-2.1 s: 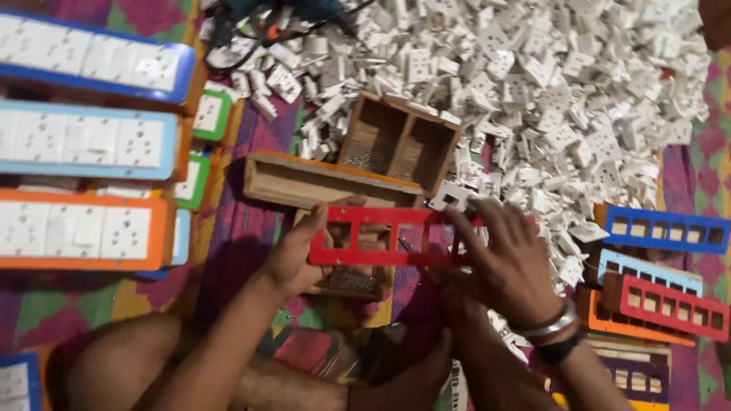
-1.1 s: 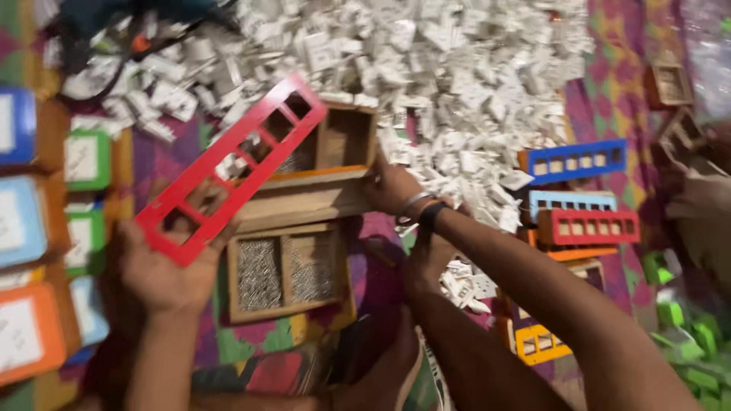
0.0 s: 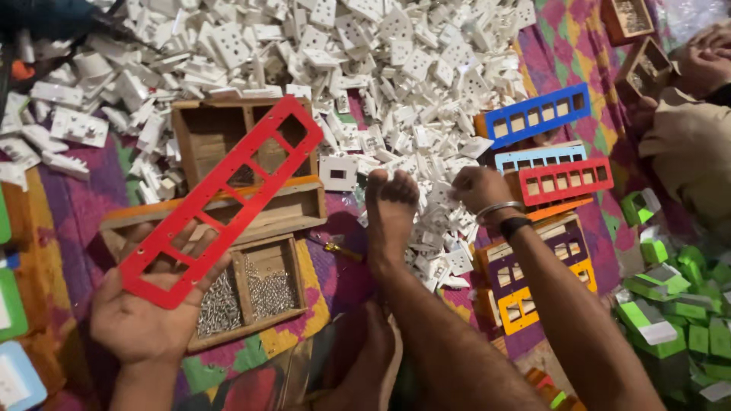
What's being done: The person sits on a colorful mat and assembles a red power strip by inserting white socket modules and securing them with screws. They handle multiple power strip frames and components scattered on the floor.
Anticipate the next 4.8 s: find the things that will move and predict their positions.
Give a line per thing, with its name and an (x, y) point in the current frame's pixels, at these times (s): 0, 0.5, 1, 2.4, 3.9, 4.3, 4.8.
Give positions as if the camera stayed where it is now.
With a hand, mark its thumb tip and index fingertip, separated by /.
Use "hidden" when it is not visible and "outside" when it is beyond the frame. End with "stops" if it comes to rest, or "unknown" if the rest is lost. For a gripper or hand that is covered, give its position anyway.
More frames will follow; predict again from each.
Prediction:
red power strip faceplate: (223, 202) (240, 186) (266, 198) (194, 195) (222, 192) (165, 185) (186, 193)
white socket module: hidden (231, 245) (217, 263) (159, 269) (197, 258) (143, 265) (161, 261)
left hand: (113, 271)/(148, 227) (135, 259)/(173, 217) (196, 254)/(213, 221) (116, 263)/(134, 228) (165, 254)/(185, 217) (103, 265)/(120, 225) (119, 261)/(139, 222)
right hand: (448, 195)/(456, 187) (261, 246)/(262, 243) (228, 262)/(245, 252) (270, 294)/(257, 284) (223, 266)/(226, 260) (251, 292)/(249, 277) (261, 282)/(260, 274)

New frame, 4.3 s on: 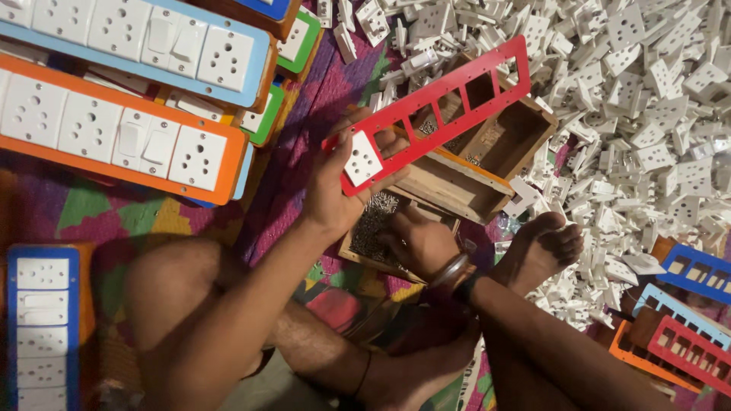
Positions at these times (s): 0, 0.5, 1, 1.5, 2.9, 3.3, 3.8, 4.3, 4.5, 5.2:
red power strip faceplate: (432, 115) (438, 133) (461, 152) (477, 168) (552, 149) (502, 110) (478, 124) (492, 130) (494, 123) (481, 121)
white socket module: (361, 159) (372, 166) (386, 178) (395, 194) (458, 168) (413, 158) (418, 167) (426, 173) stops
left hand: (346, 137)/(368, 116) (357, 144)/(378, 124) (364, 147)/(400, 140) (387, 160)/(422, 158) (423, 187)/(461, 171) (398, 164)/(405, 144) (405, 174)/(409, 162) (415, 179)/(419, 161) stops
right hand: (385, 237)/(393, 225) (395, 235)/(397, 228) (415, 202)/(409, 196) (408, 184)/(411, 174) (551, 161)/(541, 162) (473, 207)/(474, 217) (426, 261)/(433, 260) (447, 192)/(444, 192) (445, 188)/(440, 187) (440, 186)/(442, 185)

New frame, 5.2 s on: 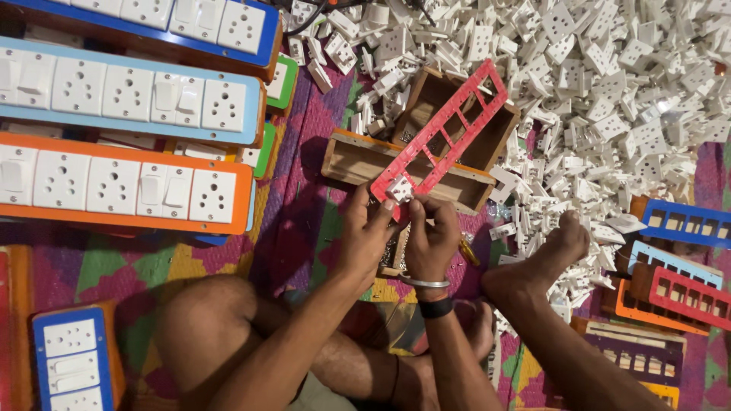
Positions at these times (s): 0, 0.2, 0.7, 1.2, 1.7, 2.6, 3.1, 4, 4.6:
left hand: (393, 200)/(392, 181) (389, 203)/(388, 180) (388, 202)/(387, 182) (388, 203)/(384, 181) (388, 206)/(379, 182) stops
right hand: (415, 201)/(416, 200) (412, 202)/(418, 203) (406, 205)/(416, 197) (407, 207)/(416, 201) (407, 209)/(413, 197) (403, 209)/(413, 209) (406, 209)/(413, 203) (406, 212)/(412, 204) (424, 217)/(421, 213)

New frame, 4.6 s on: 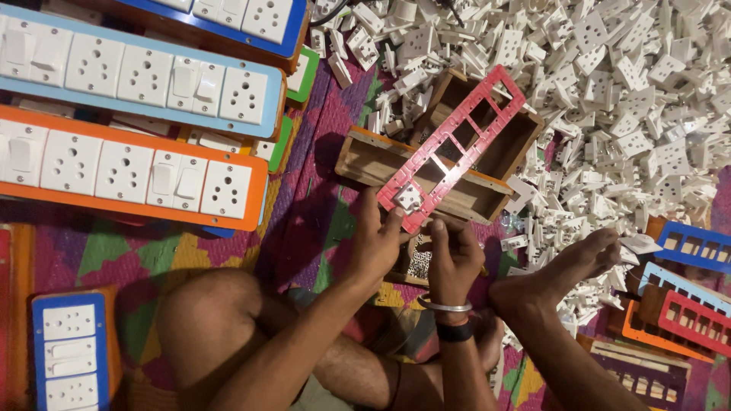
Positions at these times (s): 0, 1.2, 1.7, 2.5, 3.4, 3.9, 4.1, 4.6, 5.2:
red power strip faceplate: (452, 148) (460, 136) (460, 135) (458, 137) (462, 131) (443, 120) (436, 120) (433, 125) (451, 117)
white socket module: (408, 198) (412, 189) (412, 189) (412, 190) (410, 187) (397, 176) (394, 176) (394, 175) (404, 176)
left hand: (402, 208)/(396, 188) (402, 201)/(395, 179) (401, 201)/(396, 180) (403, 203)/(394, 178) (402, 199)/(395, 177) (389, 191)/(378, 165) (386, 190)/(372, 161) (387, 189)/(371, 160) (395, 189)/(382, 163)
right hand: (441, 223)/(438, 219) (436, 203)/(432, 204) (430, 202)/(427, 203) (427, 204)/(431, 199) (418, 227)/(428, 197) (409, 251)/(407, 243) (386, 292)/(374, 282) (364, 302)/(357, 293) (431, 199)/(427, 199)

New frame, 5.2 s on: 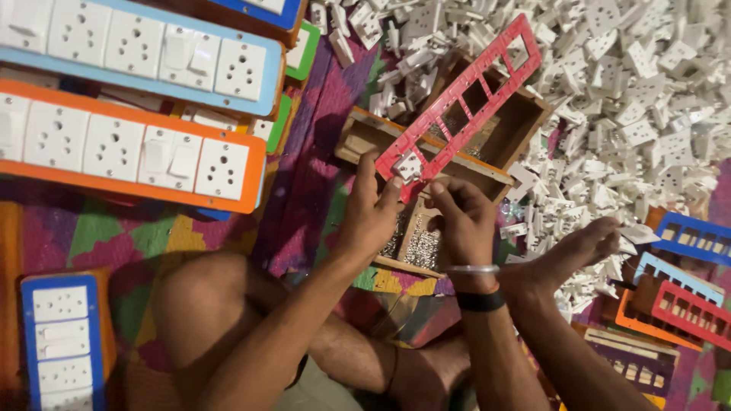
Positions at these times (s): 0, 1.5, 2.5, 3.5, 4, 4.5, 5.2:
red power strip faceplate: (458, 106) (470, 111) (467, 106) (458, 119) (459, 125) (491, 137) (490, 140)
white socket module: (407, 167) (417, 172) (411, 167) (410, 171) (412, 172) (428, 188) (428, 189)
left hand: (397, 180)/(384, 152) (406, 184)/(397, 158) (400, 180)/(390, 156) (402, 183)/(398, 164) (404, 184)/(403, 165) (416, 196)/(413, 167) (418, 198)/(413, 171)
right hand: (434, 191)/(430, 191) (423, 189)/(438, 184) (412, 225)/(435, 179) (414, 262)/(421, 255) (417, 263)/(426, 257) (443, 178)/(443, 168) (439, 177)/(439, 173)

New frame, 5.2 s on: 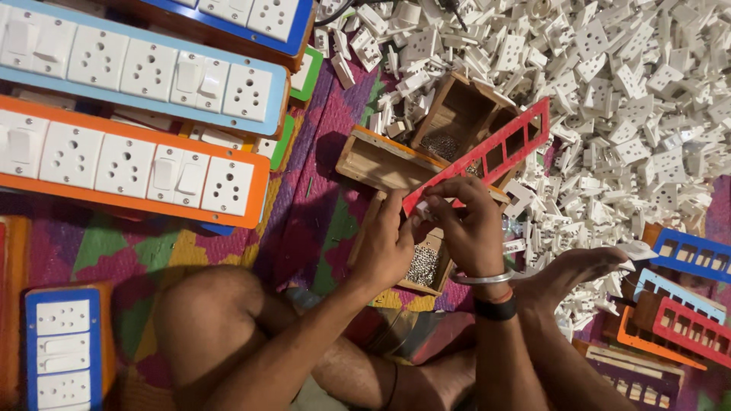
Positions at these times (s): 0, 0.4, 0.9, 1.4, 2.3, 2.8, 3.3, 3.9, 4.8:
red power strip faceplate: (480, 163) (472, 164) (475, 166) (485, 164) (516, 180) (457, 173) (427, 145) (441, 161) (444, 199)
white socket module: (423, 209) (421, 208) (426, 209) (434, 209) (440, 207) (388, 216) (356, 213) (368, 216) hidden
left hand: (413, 218)/(408, 192) (413, 221)/(410, 185) (417, 225)/(416, 191) (415, 231)/(419, 195) (419, 229)/(431, 207) (401, 223)/(386, 168) (386, 217)/(362, 172) (390, 223)/(369, 167) (384, 218)/(399, 175)
right hand: (433, 198)/(432, 194) (428, 196)/(430, 192) (440, 185)/(449, 191) (448, 192)/(464, 198) (498, 183)/(495, 180) (483, 215)/(468, 215) (516, 200)/(523, 188) (517, 212)/(529, 196) (410, 209)/(413, 199)

